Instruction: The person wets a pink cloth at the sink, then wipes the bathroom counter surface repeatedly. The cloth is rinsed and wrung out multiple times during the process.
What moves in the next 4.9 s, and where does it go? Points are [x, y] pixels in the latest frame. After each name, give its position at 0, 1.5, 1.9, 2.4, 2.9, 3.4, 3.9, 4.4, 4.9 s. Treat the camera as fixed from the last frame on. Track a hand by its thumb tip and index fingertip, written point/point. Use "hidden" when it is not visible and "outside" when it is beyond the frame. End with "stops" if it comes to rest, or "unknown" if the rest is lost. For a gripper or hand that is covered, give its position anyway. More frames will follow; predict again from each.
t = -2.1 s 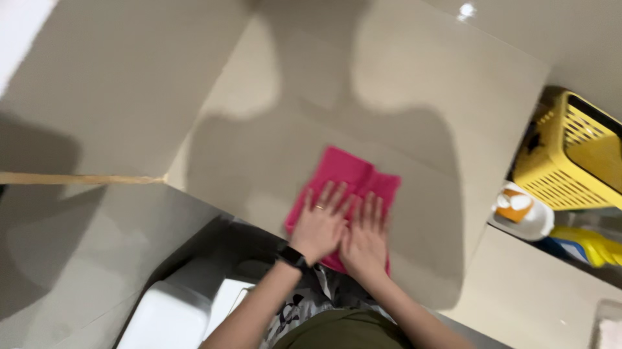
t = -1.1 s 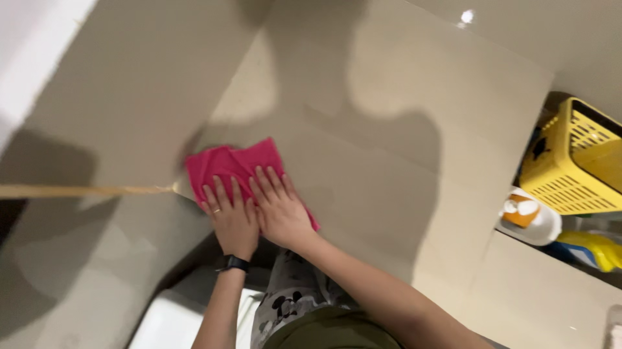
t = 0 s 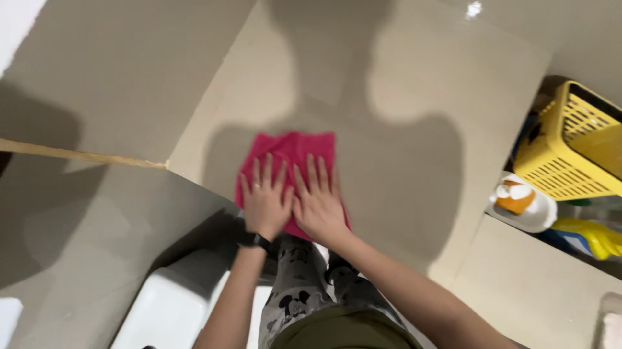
pink cloth: [292, 179] [508, 279] [573, 314] [559, 316] [467, 281] [426, 278] [439, 276] [494, 224] [586, 98]
left hand: [292, 189]/[283, 160] [511, 297]/[522, 267] [578, 329]/[601, 309] [552, 329]/[572, 311] [459, 299]/[466, 271] [407, 247]/[400, 230] [421, 227]/[412, 222] [504, 191]/[511, 175] [583, 62]/[591, 61]
right hand: [293, 197]/[298, 164] [504, 298]/[539, 286] [571, 328]/[610, 325] [550, 327]/[583, 312] [464, 298]/[489, 273] [438, 268]/[447, 251] [473, 248]/[480, 245] [552, 216]/[570, 218] outside

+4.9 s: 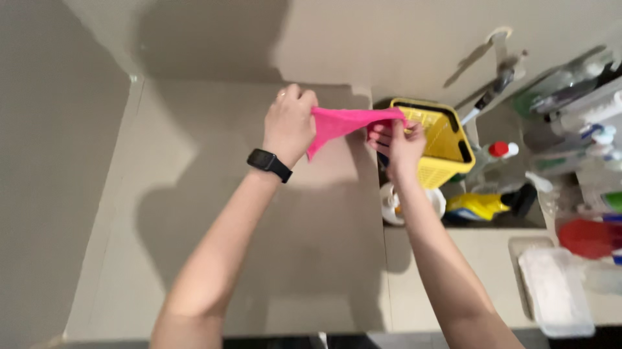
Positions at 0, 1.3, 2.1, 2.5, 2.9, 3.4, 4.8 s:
pink cloth: [342, 123] outside outside [347, 44] [274, 58] outside [166, 30]
left hand: [309, 109]/[312, 106] [275, 2]/outside outside [318, 68]/[321, 43] [258, 74]/[232, 48] [150, 31]/outside [127, 77]/[125, 63]
right hand: [398, 118]/[400, 123] outside outside [362, 64]/[348, 57] [298, 78]/[281, 70] [189, 15]/outside [192, 45]/[170, 35]

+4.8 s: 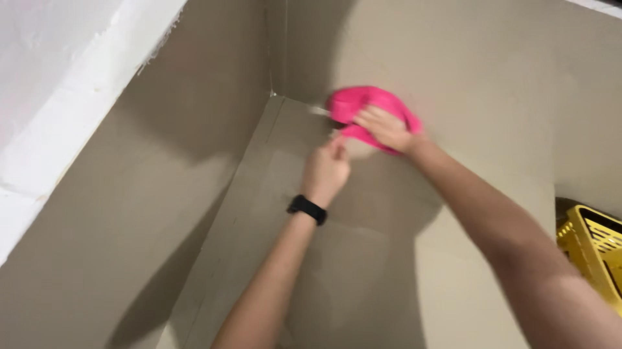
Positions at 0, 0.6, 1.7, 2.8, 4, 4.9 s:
pink cloth: [373, 116] [333, 49] [535, 116] [365, 87] hidden [291, 70]
left hand: [345, 146]/[344, 134] [350, 138]/[349, 125] [324, 176]/[324, 168] [286, 216]/[285, 206] [312, 290]/[313, 280] [305, 309]/[304, 299]
right hand: [371, 131]/[356, 118] [323, 45]/[308, 19] [500, 122]/[510, 101] [364, 93]/[354, 83] unknown

